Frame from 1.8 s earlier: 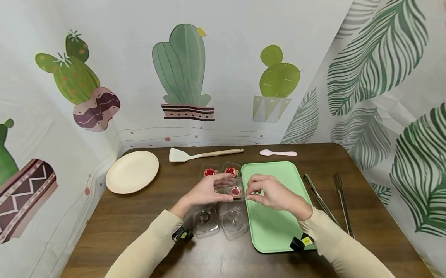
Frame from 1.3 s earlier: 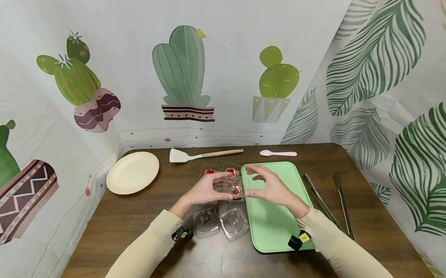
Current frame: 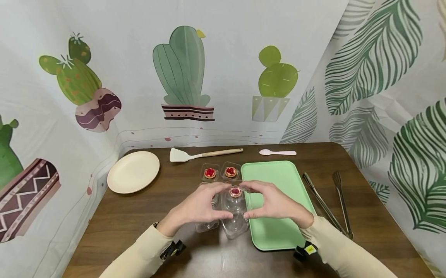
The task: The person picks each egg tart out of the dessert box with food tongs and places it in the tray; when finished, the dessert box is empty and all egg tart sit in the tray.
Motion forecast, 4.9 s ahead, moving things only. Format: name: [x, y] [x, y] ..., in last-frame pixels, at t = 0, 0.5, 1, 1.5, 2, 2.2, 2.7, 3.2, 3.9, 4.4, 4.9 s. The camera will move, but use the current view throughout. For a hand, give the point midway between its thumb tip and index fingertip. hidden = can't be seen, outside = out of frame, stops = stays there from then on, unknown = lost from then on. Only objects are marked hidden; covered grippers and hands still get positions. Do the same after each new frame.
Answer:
clear plastic domed lid: [235, 202] [237, 223] [238, 244] [238, 251] [239, 248] [239, 246] stops
left hand: [233, 201] [234, 225] [236, 245] [238, 252] [237, 249] [237, 248] [236, 243] [236, 242] [232, 235] [219, 213] [211, 196]
right hand: [242, 200] [242, 225] [244, 244] [244, 252] [244, 250] [245, 247] [245, 244] [246, 244] [245, 236] [233, 211] [226, 191]

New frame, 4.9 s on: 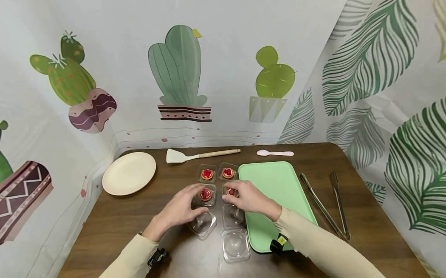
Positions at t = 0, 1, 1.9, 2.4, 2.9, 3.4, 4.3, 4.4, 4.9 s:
right hand: [223, 193] [215, 186] [214, 187] [214, 188] [214, 187] [214, 187] [216, 188] [216, 189] [212, 187]

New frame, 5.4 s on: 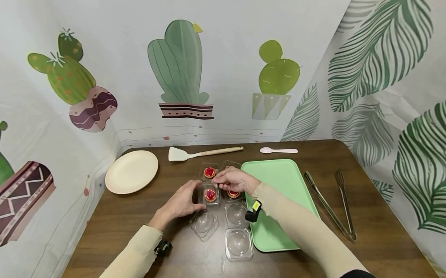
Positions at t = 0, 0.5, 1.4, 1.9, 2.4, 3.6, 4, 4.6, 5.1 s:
clear plastic domed lid: [210, 193] [210, 192] [211, 175] [211, 172] [212, 174] [214, 192] stops
left hand: [205, 195] [204, 196] [205, 198] [205, 197] [204, 195] [204, 194] [211, 190] [216, 193] [215, 193]
right hand: [213, 182] [215, 181] [222, 171] [224, 169] [226, 180] [229, 202] stops

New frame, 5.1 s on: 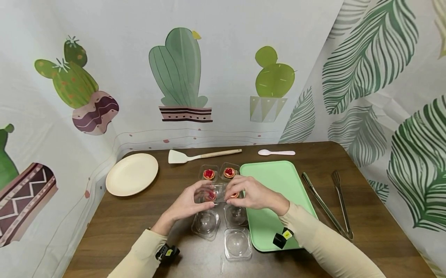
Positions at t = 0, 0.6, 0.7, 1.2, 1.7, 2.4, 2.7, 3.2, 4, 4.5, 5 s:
clear plastic domed lid: [213, 193] [215, 192] [215, 192] [217, 192] [216, 193] [210, 219] [209, 227] [207, 242] [207, 249] stops
left hand: [214, 193] [214, 192] [214, 192] [214, 192] [213, 193] [206, 216] [206, 228] [204, 241] [204, 248] stops
right hand: [227, 203] [224, 183] [224, 182] [224, 191] [223, 191] [216, 217] [215, 227] [214, 242] [215, 249] stops

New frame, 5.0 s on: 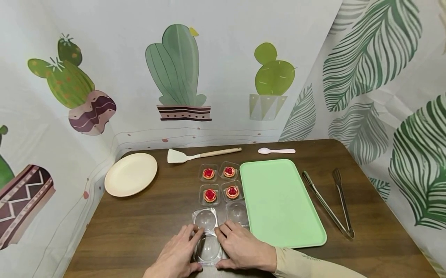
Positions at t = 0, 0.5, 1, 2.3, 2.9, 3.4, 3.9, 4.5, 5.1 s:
left hand: [205, 249] [205, 242] [202, 215] [205, 173] stops
right hand: [216, 248] [215, 247] [223, 231] [298, 183] [329, 195] [339, 198] [345, 210] [345, 209] [340, 201]

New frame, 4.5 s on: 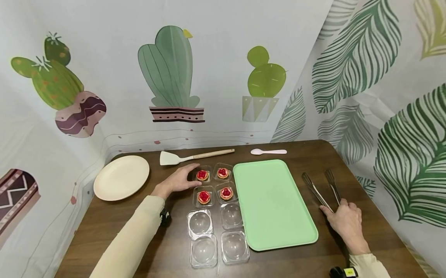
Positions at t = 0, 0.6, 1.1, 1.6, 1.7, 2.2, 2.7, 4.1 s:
metal food tongs: [329, 198] [325, 195] [310, 178] [283, 170] [277, 169] [258, 168] [238, 169] [222, 171]
right hand: [335, 207] [330, 199] [316, 183] [290, 175] [285, 174] [263, 171] [243, 170] [228, 175]

